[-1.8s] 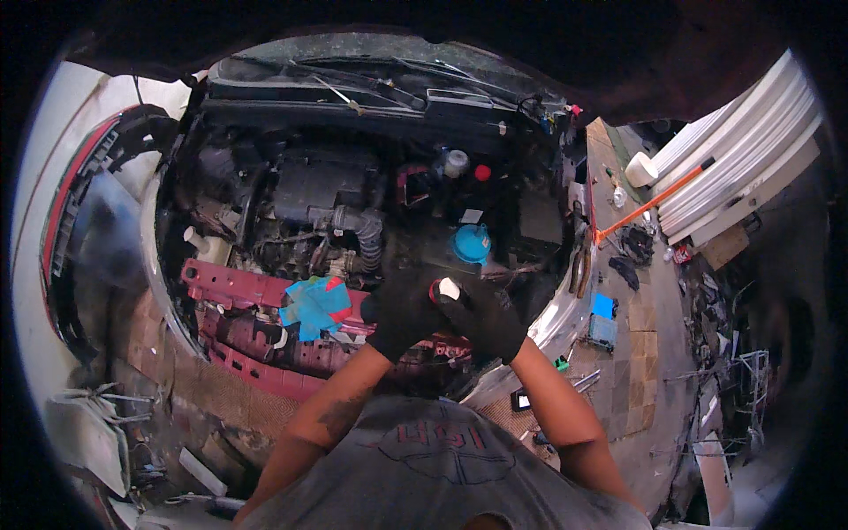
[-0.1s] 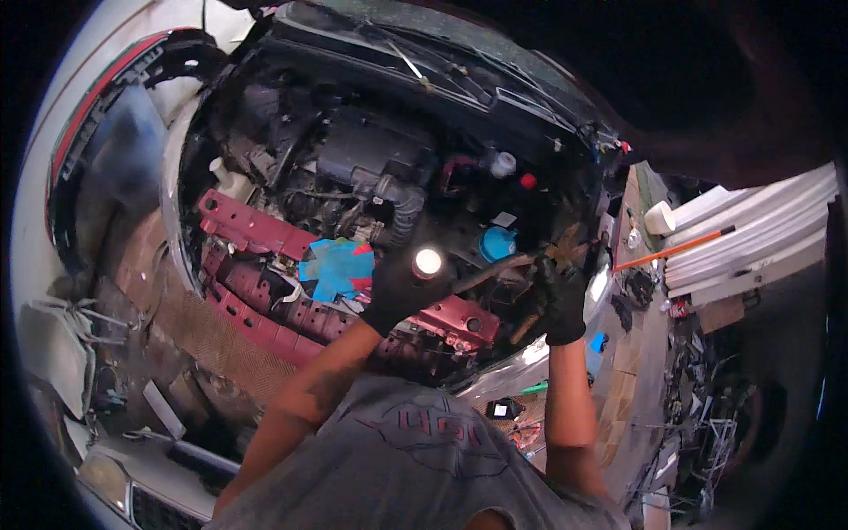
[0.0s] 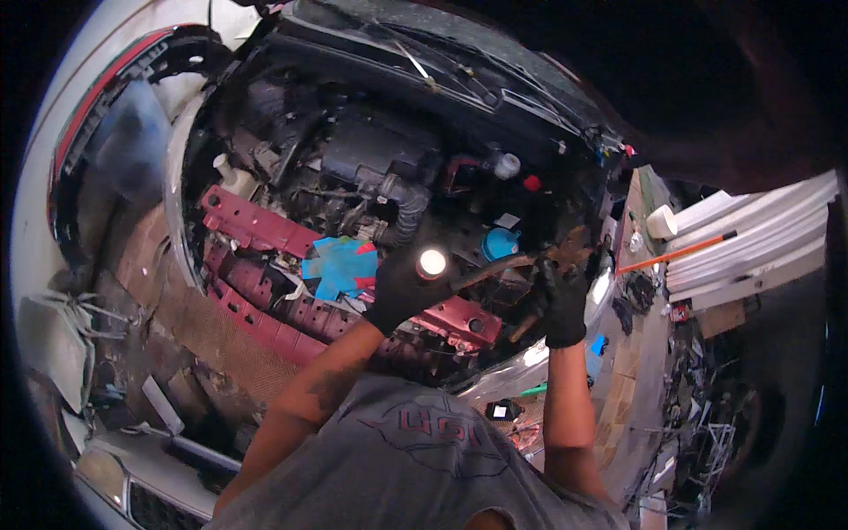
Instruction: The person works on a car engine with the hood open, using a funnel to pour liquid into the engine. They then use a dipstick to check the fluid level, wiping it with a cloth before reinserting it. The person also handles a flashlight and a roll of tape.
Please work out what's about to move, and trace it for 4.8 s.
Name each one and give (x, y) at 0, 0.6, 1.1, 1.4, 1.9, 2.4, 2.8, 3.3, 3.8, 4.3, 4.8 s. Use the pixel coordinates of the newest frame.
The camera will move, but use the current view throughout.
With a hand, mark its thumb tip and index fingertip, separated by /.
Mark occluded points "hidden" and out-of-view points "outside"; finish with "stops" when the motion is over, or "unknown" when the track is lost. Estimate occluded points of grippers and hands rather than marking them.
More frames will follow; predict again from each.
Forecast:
black oil bottle with red neck ring: (431, 269) (424, 267) (427, 268) (426, 266) (432, 272) (417, 270) (411, 271) (420, 273) (425, 274) (431, 268) (426, 292)
large rusty pliers: (543, 262) (613, 271) (527, 243) (594, 238) (625, 275) (638, 280) (600, 280) (584, 305) stops
round foil bottle seal: (432, 262) (426, 259) (428, 261) (428, 258) hidden hidden hidden hidden hidden (446, 250) hidden
left hand: (456, 285)/(439, 238) (447, 281)/(425, 222) (448, 278)/(430, 234) (448, 276)/(432, 234) (454, 281)/(436, 245) (446, 282)/(426, 264) (447, 286)/(431, 264) (445, 284)/(430, 260) (453, 285)/(435, 243) (452, 281)/(434, 234) (449, 302)/(438, 281)
right hand: (554, 266)/(559, 257) (624, 293)/(618, 254) (554, 272)/(544, 225) (515, 262)/(502, 225) (664, 263)/(650, 240) (631, 284)/(632, 282) (598, 287)/(603, 291) (516, 272)/(514, 241) (445, 277)/(424, 257) (463, 260)/(453, 246) (622, 392)/(644, 384)

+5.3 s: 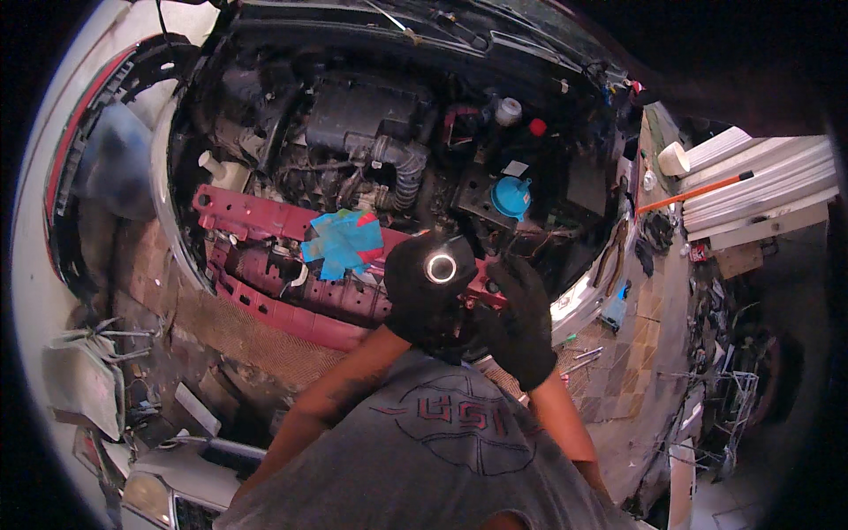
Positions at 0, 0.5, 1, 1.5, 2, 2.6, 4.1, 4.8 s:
black oil bottle with red neck ring: (447, 265) (445, 266) (454, 278) (454, 282) (437, 269) (452, 321) (457, 281) (521, 355)
left hand: (466, 269)/(451, 254) (448, 265)/(438, 240) (462, 289)/(444, 251) (462, 295)/(446, 258) (451, 293)/(428, 242) (460, 345)/(456, 278) (448, 308)/(452, 275) (504, 379)/(511, 354)
right hand: (485, 301)/(493, 263) (441, 287)/(450, 265) (437, 297)/(452, 276) (437, 305)/(443, 281) (509, 323)/(521, 297) (476, 341)/(470, 315) (499, 301)/(475, 270) (518, 447)/(509, 445)

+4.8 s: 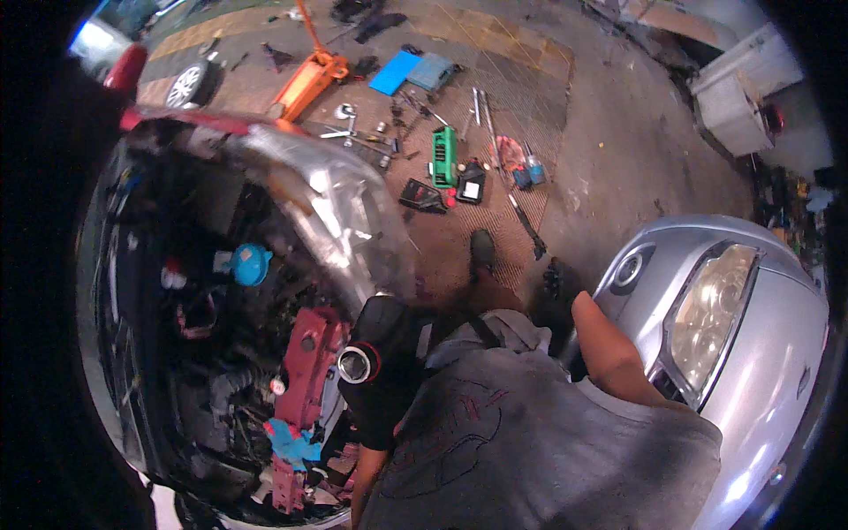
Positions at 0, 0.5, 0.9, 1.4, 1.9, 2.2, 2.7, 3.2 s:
black oil bottle with red neck ring: (376, 337) (435, 260) (421, 277) (439, 268) (443, 294) (401, 391) (369, 474) (355, 468)
black ribbed funnel with long hose: (519, 212) (519, 212) (513, 209) (544, 233) (592, 105) (514, 45) (214, 246) (219, 277)
left hand: (397, 366)/(371, 351) (467, 283)/(451, 277) (459, 294)/(444, 295) (476, 286)/(458, 285) (467, 307)/(436, 303) (428, 395)/(390, 397) (381, 468)/(360, 473) (373, 465)/(355, 471)
right hand: (551, 258)/(544, 266) (522, 249)/(517, 255) (521, 206)/(506, 208) (548, 226)/(540, 227) (601, 96)/(592, 98) (517, 36)/(511, 39) (226, 253)/(218, 240) (227, 288)/(227, 270)

